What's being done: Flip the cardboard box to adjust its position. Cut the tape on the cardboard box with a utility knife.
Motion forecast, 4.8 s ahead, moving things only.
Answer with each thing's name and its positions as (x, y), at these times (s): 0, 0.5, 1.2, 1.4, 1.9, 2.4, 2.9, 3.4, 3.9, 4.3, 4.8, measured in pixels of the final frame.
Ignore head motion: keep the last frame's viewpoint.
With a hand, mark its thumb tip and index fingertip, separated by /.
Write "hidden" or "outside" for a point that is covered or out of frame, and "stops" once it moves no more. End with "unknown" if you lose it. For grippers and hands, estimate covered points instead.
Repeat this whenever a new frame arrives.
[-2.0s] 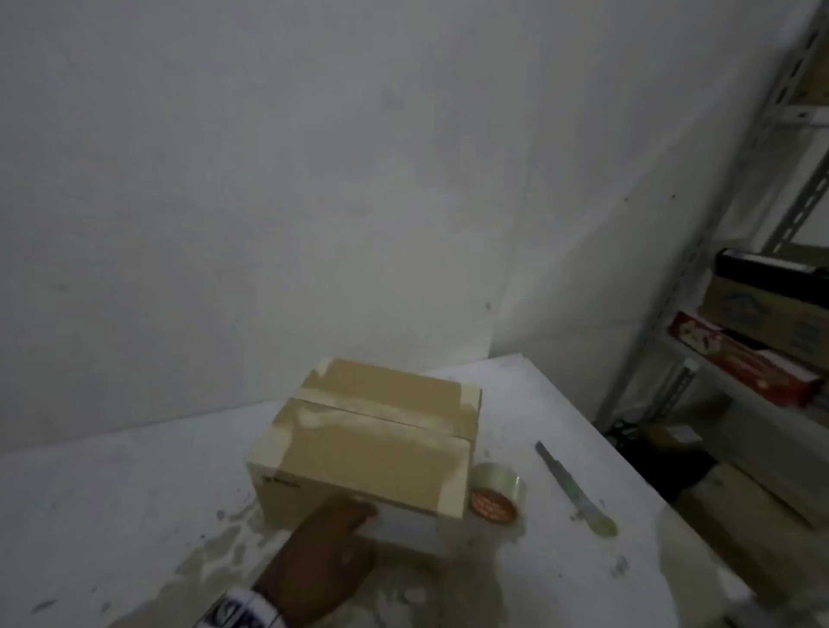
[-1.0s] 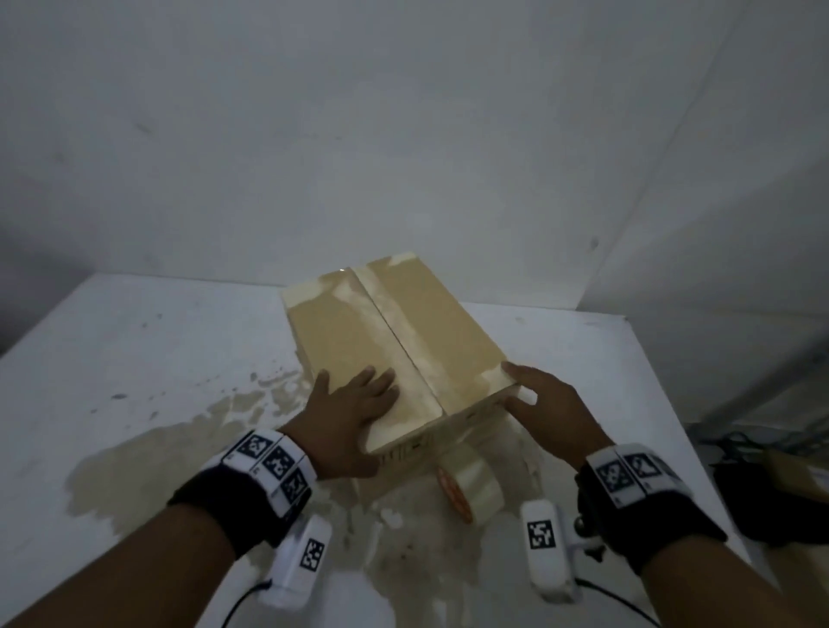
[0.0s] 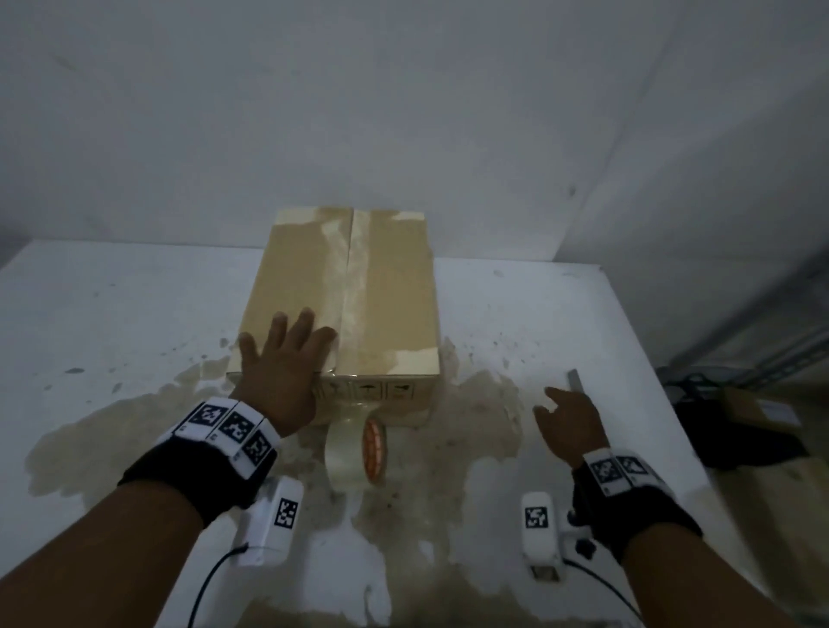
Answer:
roll of transparent tape: (355, 452) (355, 452) (355, 452) (352, 457) (336, 485) (325, 496) (319, 521) (319, 523) (317, 527) (319, 528) (305, 532)
green and yellow utility knife: (579, 392) (586, 417) (471, 412) (385, 465) (234, 489) (264, 421) (273, 434) (238, 572) (271, 524) (291, 498) (310, 485)
left hand: (303, 378)/(330, 325) (311, 386)/(333, 324) (340, 427)/(326, 432) (358, 422)/(340, 424) (353, 454)/(341, 434) (339, 478)/(337, 436) (332, 507)/(333, 470) (335, 506)/(321, 472) (334, 506)/(321, 480) (337, 500)/(324, 480) (334, 497)/(317, 507)
right hand: (536, 408)/(546, 391) (582, 431)/(587, 413) (499, 398)/(498, 392) (465, 406)/(469, 392) (385, 422)/(383, 413) (388, 384)/(388, 390) (384, 389)/(380, 397) (356, 498)/(351, 459) (349, 476)/(352, 454) (354, 467)/(351, 459) (358, 461)/(362, 461)

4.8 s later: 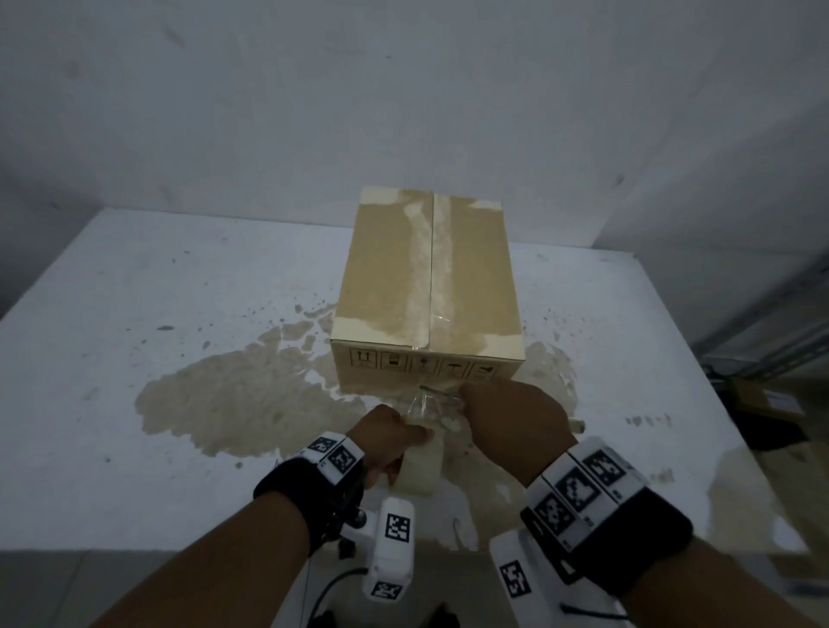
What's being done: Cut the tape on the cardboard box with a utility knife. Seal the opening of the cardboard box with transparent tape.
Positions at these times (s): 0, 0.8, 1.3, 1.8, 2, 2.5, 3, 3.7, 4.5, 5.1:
roll of transparent tape: (418, 460) (388, 458) (360, 432) (288, 373) (300, 302) (376, 254) (386, 257) stops
green and yellow utility knife: (462, 400) (558, 437) (555, 425) stops
left hand: (437, 433)/(420, 443) (403, 441)/(380, 414) (357, 428)/(345, 387) (296, 390)/(285, 333) (313, 321)/(299, 259) (377, 309)/(409, 257) (383, 314)/(411, 263) (385, 309)/(404, 269) stops
right hand: (470, 398)/(466, 401) (551, 440)/(546, 429) (492, 410)/(498, 419) (425, 380)/(420, 384) (425, 377)/(426, 392) (425, 365)/(424, 386) (440, 375)/(463, 413) (430, 372)/(460, 398) (430, 379)/(467, 324) (410, 373)/(467, 324)

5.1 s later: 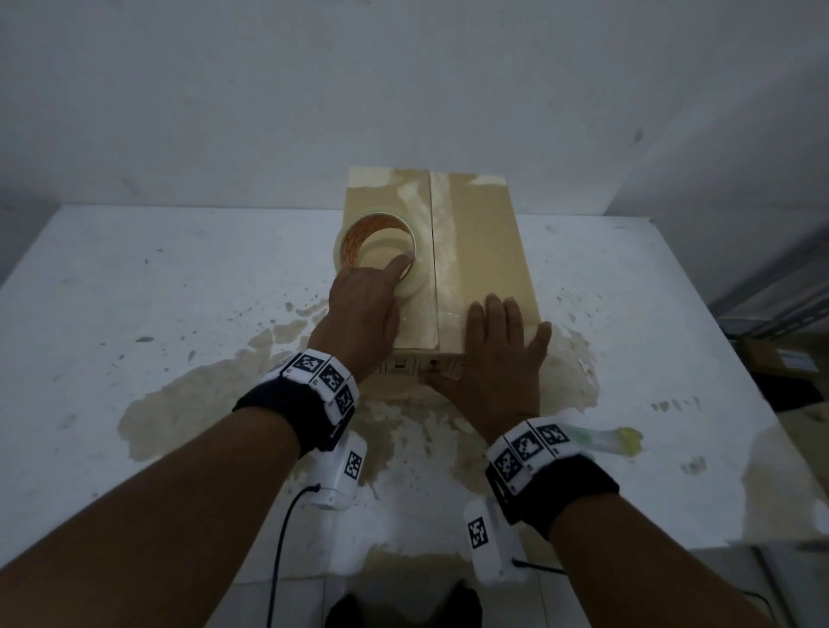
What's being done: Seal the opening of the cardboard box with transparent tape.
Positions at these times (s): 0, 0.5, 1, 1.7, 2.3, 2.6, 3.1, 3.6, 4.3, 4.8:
roll of transparent tape: (380, 251) (377, 253) (373, 261) (366, 249) (357, 247) (380, 296) (337, 365) (356, 374) (384, 342) (377, 338)
left hand: (388, 312)/(405, 258) (391, 311)/(401, 262) (388, 297)/(377, 218) (400, 291)/(353, 144) (408, 283)/(347, 109) (414, 285)/(361, 151) (420, 272)/(409, 230) (420, 261)/(417, 249) (428, 254)/(451, 209) (420, 260)/(440, 209)
right hand: (419, 380)/(479, 320) (437, 363)/(475, 325) (437, 368)/(481, 296) (403, 211)/(402, 231) (369, 219)/(397, 224) (398, 200)/(406, 228) (372, 173)/(370, 200) (412, 131)/(422, 167) (416, 118)/(412, 123) (450, 147)/(435, 123)

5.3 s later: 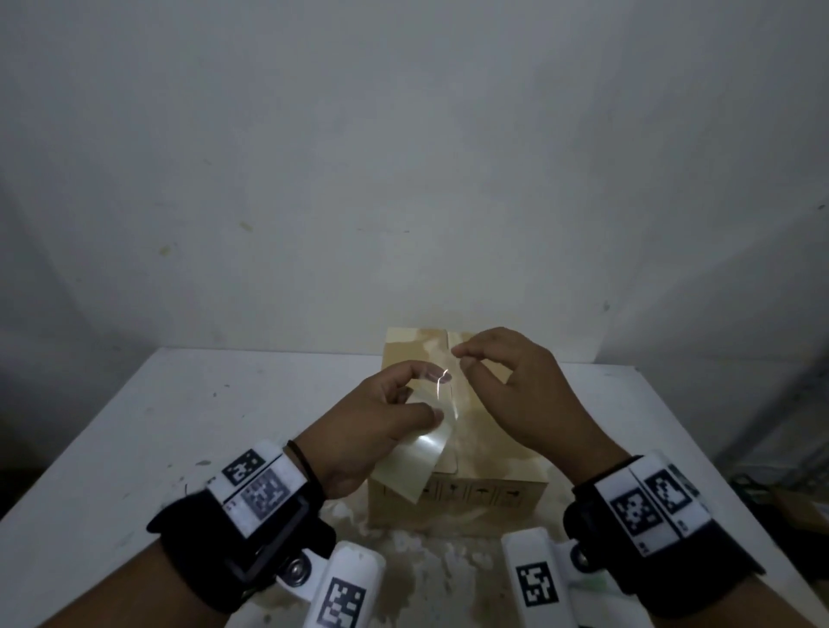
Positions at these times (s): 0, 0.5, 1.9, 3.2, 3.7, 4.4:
roll of transparent tape: (413, 453) (409, 442) (408, 439) (415, 433) (417, 432) (421, 419)
left hand: (444, 412)/(454, 380) (435, 414)/(448, 386) (435, 417)/(445, 376) (438, 417)/(451, 376) (437, 422)/(428, 353) (420, 417)/(434, 353)
right hand: (463, 357)/(448, 352) (447, 367)/(442, 371) (454, 366)/(450, 363) (452, 373)/(445, 370) (453, 374)/(444, 378) (447, 364)/(446, 388)

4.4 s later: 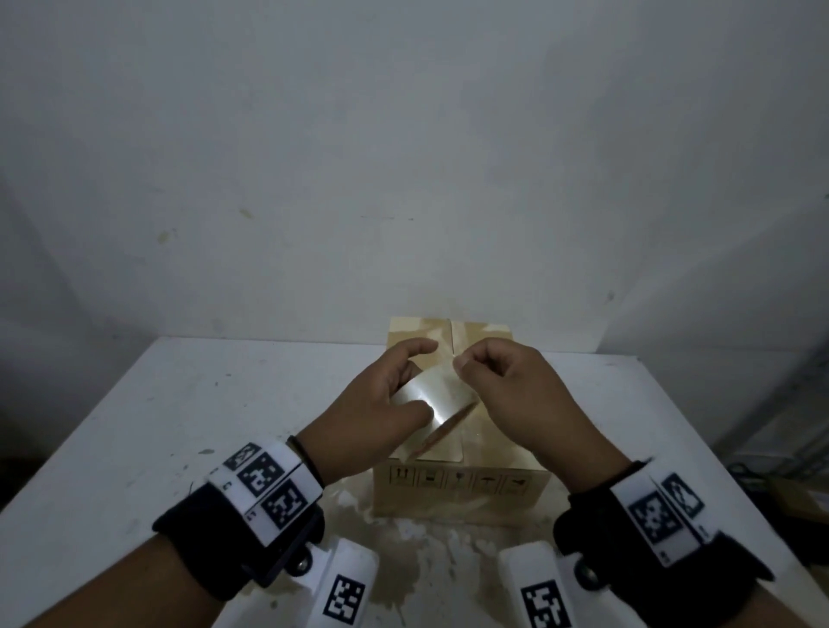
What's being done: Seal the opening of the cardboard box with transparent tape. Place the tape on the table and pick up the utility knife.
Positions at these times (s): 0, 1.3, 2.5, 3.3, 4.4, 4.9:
brown cardboard box: (457, 423) (457, 423) (461, 385) (422, 368) (423, 346) (418, 348)
roll of transparent tape: (431, 408) (423, 400) (587, 379) (554, 371) (566, 382) (542, 372)
left hand: (430, 406)/(444, 341) (387, 341)/(423, 325) (478, 441)/(434, 378) (465, 438)/(429, 376) (495, 372)/(465, 340) (489, 372)/(463, 342)
right hand: (457, 353)/(456, 377) (448, 397)/(439, 382) (609, 382)/(587, 395) (577, 375)/(558, 387) (583, 383)/(569, 396) (551, 368)/(550, 389)

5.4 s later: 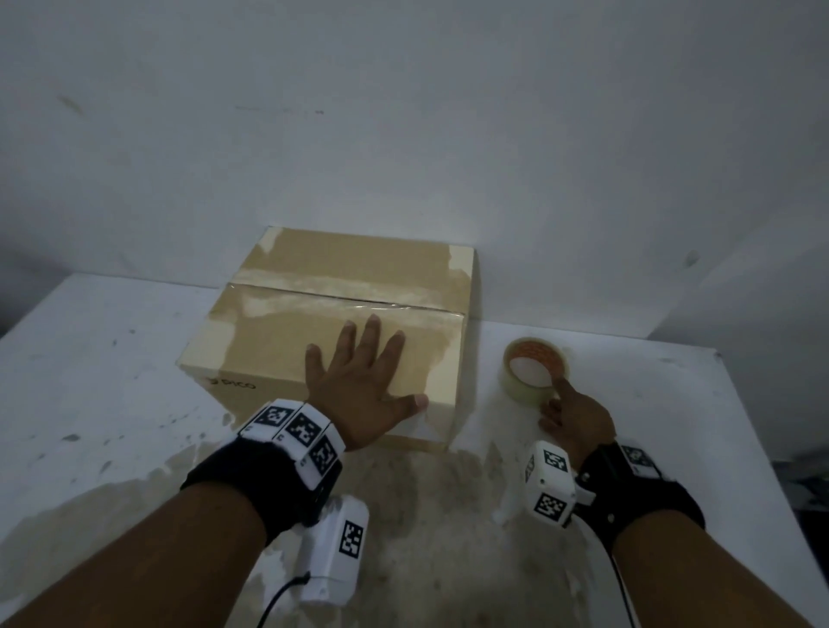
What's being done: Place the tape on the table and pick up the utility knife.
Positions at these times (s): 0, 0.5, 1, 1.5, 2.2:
green and yellow utility knife: outside outside outside (517, 495) (481, 400)
left hand: (424, 394)/(401, 330) (423, 391)/(400, 328) (413, 414)/(406, 337) (411, 429)/(407, 339) (399, 429)/(407, 335)
right hand: (554, 375)/(545, 389) (522, 579)/(518, 582) outside (508, 540)/(530, 521) (460, 439)/(484, 434)

